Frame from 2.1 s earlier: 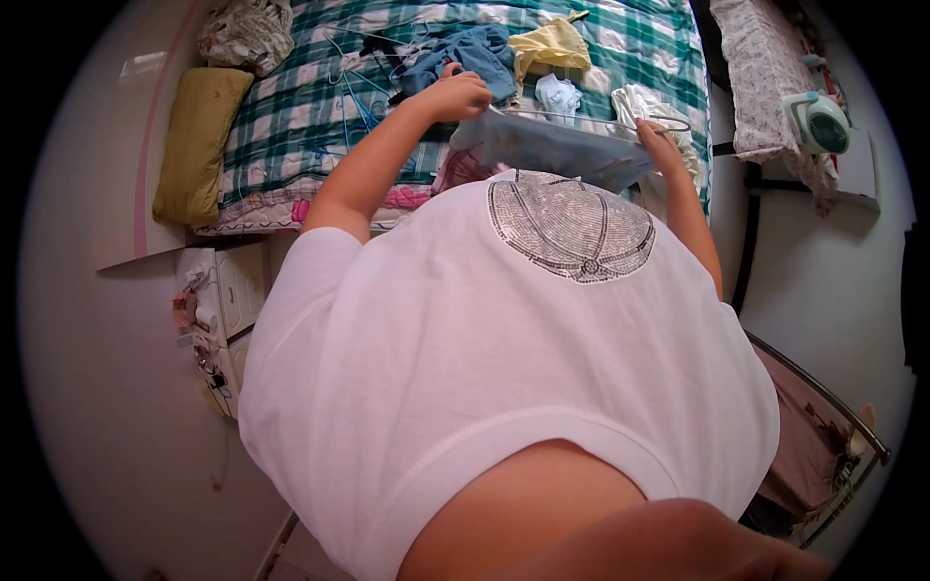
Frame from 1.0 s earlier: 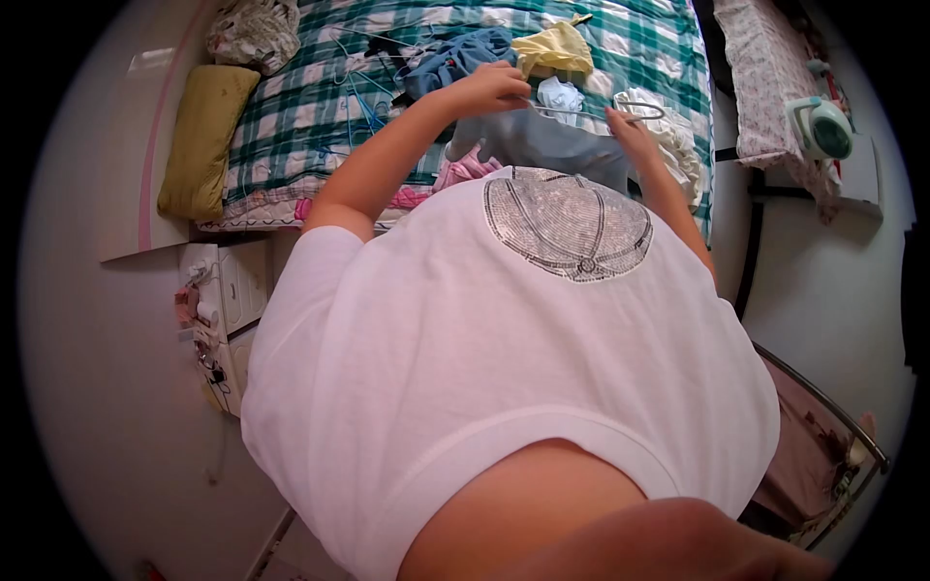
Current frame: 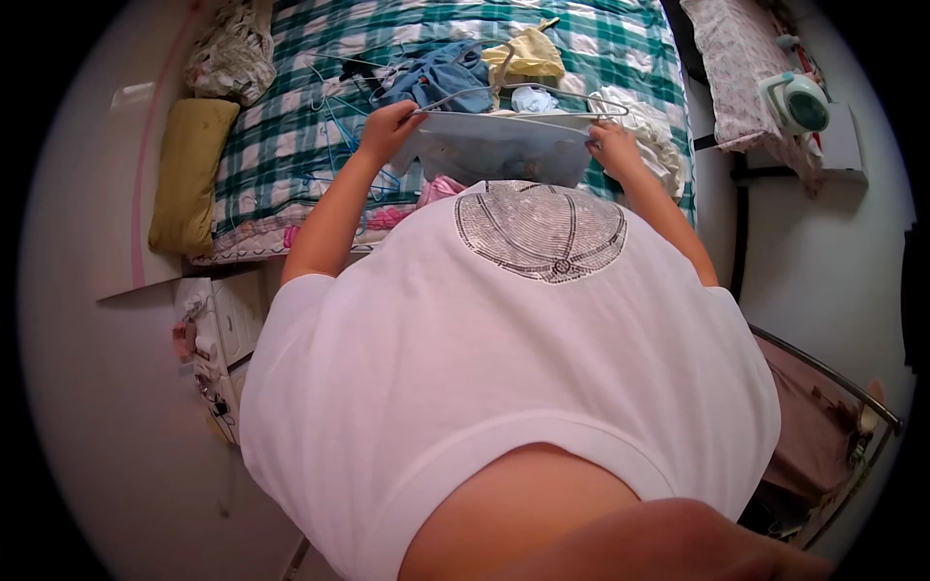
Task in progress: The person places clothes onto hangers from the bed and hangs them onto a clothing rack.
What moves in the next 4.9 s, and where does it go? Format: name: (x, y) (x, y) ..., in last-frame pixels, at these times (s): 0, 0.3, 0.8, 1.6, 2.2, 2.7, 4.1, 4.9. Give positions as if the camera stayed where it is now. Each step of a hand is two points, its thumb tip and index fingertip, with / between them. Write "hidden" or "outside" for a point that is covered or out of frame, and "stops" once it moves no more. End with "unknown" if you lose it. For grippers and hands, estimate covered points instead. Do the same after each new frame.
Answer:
light blue dress with cream collar: (503, 150) (499, 147) (507, 150) (511, 147) (517, 157) (501, 153) (522, 143) (518, 134)
white clothes hanger: (509, 96) (512, 95) (507, 102) (510, 98) (498, 119) (500, 101) (555, 92) (577, 93)
left hand: (425, 113)/(417, 116) (427, 119)/(420, 118) (430, 126)/(419, 128) (432, 127)/(421, 130) (476, 129)/(459, 126) (452, 115)/(436, 116) (422, 104)/(430, 106) (396, 93)/(400, 88)
right hand: (589, 143)/(594, 136) (595, 128)/(598, 118) (601, 131)/(608, 129) (622, 114)/(635, 102) (583, 125)/(574, 108) (585, 131)/(587, 125) (615, 121)/(624, 130) (639, 126)/(651, 137)

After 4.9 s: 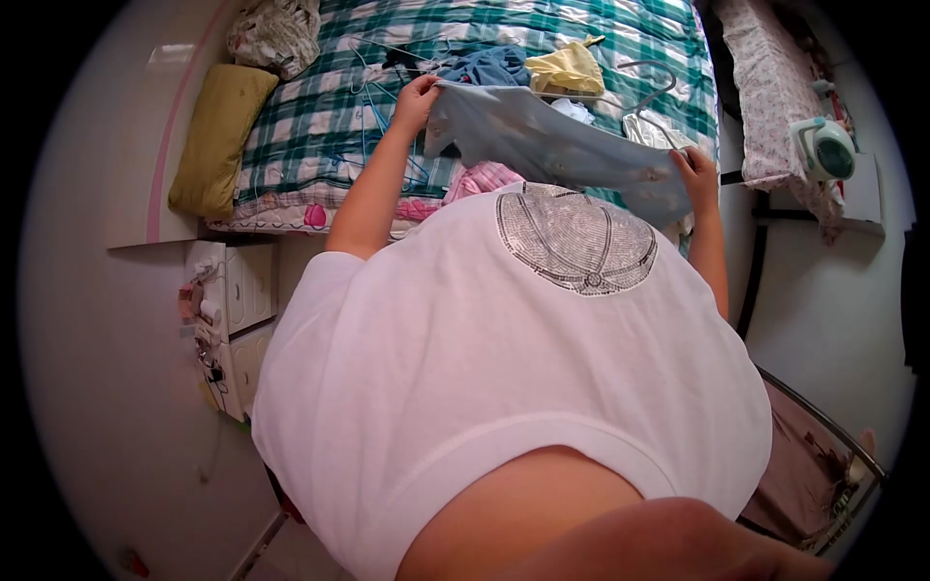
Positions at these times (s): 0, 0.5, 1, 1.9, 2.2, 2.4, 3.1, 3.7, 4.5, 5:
light blue dress with cream collar: (555, 142) (564, 151) (557, 156) (559, 150) (554, 149) (554, 150) (553, 155) (559, 152) (551, 138) (558, 161)
white clothes hanger: (618, 110) (596, 109) (560, 110) (579, 105) (583, 94) (580, 95) (579, 103) (581, 104) (580, 77) (592, 80)
left hand: (441, 86)/(445, 82) (484, 108)/(486, 102) (539, 110)/(540, 100) (490, 110)/(496, 108) (491, 93)/(486, 84) (490, 99)/(486, 96) (499, 109)/(494, 104) (502, 111)/(500, 107) (505, 97)/(510, 94) (544, 123)/(558, 111)
right hand: (673, 151)/(683, 163) (651, 145)/(658, 154) (622, 147)/(629, 150) (646, 137)/(653, 139) (641, 136)/(647, 139) (639, 137)/(646, 138) (641, 141)/(650, 141) (643, 137)/(649, 135) (603, 123)/(603, 121) (571, 121)/(571, 118)

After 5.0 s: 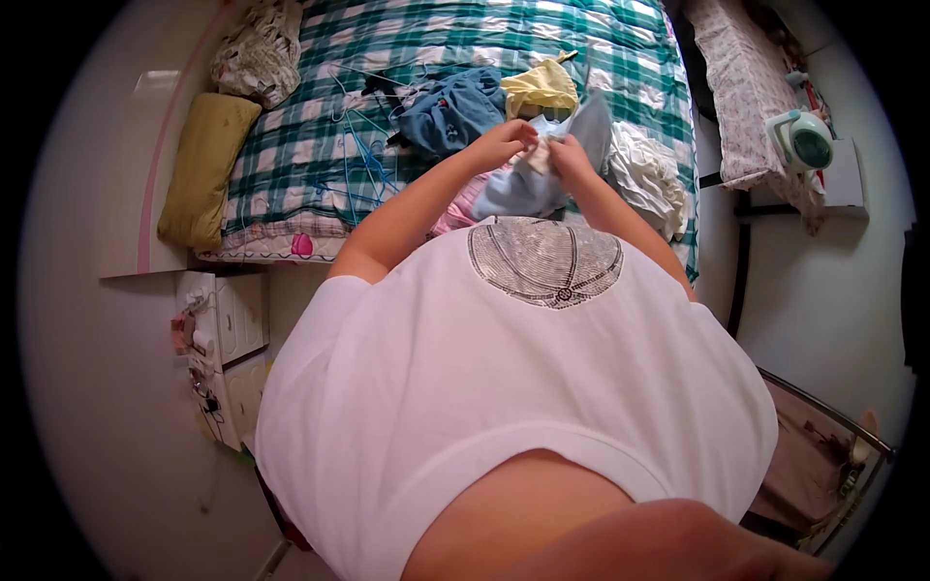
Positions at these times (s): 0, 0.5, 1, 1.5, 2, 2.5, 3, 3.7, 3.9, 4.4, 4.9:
light blue dress with cream collar: (535, 182) (565, 192) (591, 247) (675, 396) (639, 522) (612, 557) (629, 574) outside outside outside outside
white clothes hanger: (564, 99) (582, 136) (669, 217) (733, 455) (689, 569) (665, 567) outside outside outside outside outside
left hand: (518, 145)/(532, 132) (505, 119)/(519, 105) (600, 160)/(601, 150) (715, 345)/(736, 320) (705, 501)/(709, 496) (684, 542)/(694, 544) (674, 570)/(675, 568) outside outside outside outside
right hand: (546, 141)/(545, 138) (636, 222)/(619, 199) (689, 298)/(690, 303) (696, 495)/(692, 494) outside outside outside outside outside outside outside

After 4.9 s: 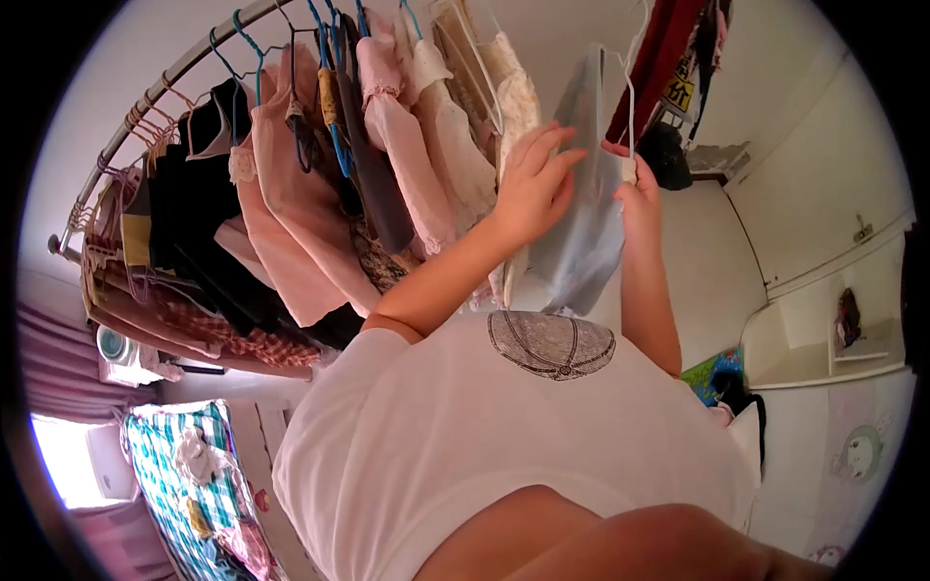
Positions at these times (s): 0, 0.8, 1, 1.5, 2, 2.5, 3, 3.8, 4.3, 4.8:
light blue dress with cream collar: (581, 218) (547, 152) (546, 171) (521, 97) (521, 97) hidden hidden hidden hidden hidden
white clothes hanger: (626, 87) (503, 19) (500, 19) (494, 20) hidden hidden hidden hidden hidden hidden
left hand: (566, 175)/(581, 151) (532, 114)/(535, 93) (532, 114)/(535, 85) (523, 162)/(512, 129) (429, 327)/(395, 304) (371, 527)/(332, 538) (334, 559)/(308, 575) unknown
right hand: (621, 189)/(613, 144) (521, 68)/(500, 47) (518, 71)/(504, 49) (525, 159)/(515, 116) (434, 329)/(408, 284) (360, 503)/(314, 496) (317, 536)/(282, 539) unknown

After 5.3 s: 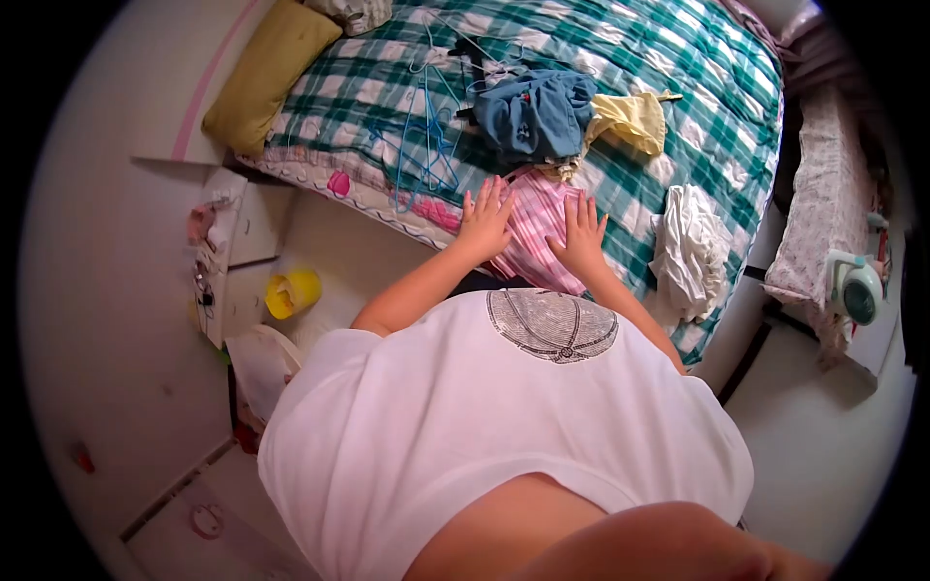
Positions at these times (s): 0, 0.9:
left hand: (507, 233)/(512, 192) (460, 168)/(454, 154)
right hand: (551, 239)/(568, 199) (542, 155)/(557, 129)

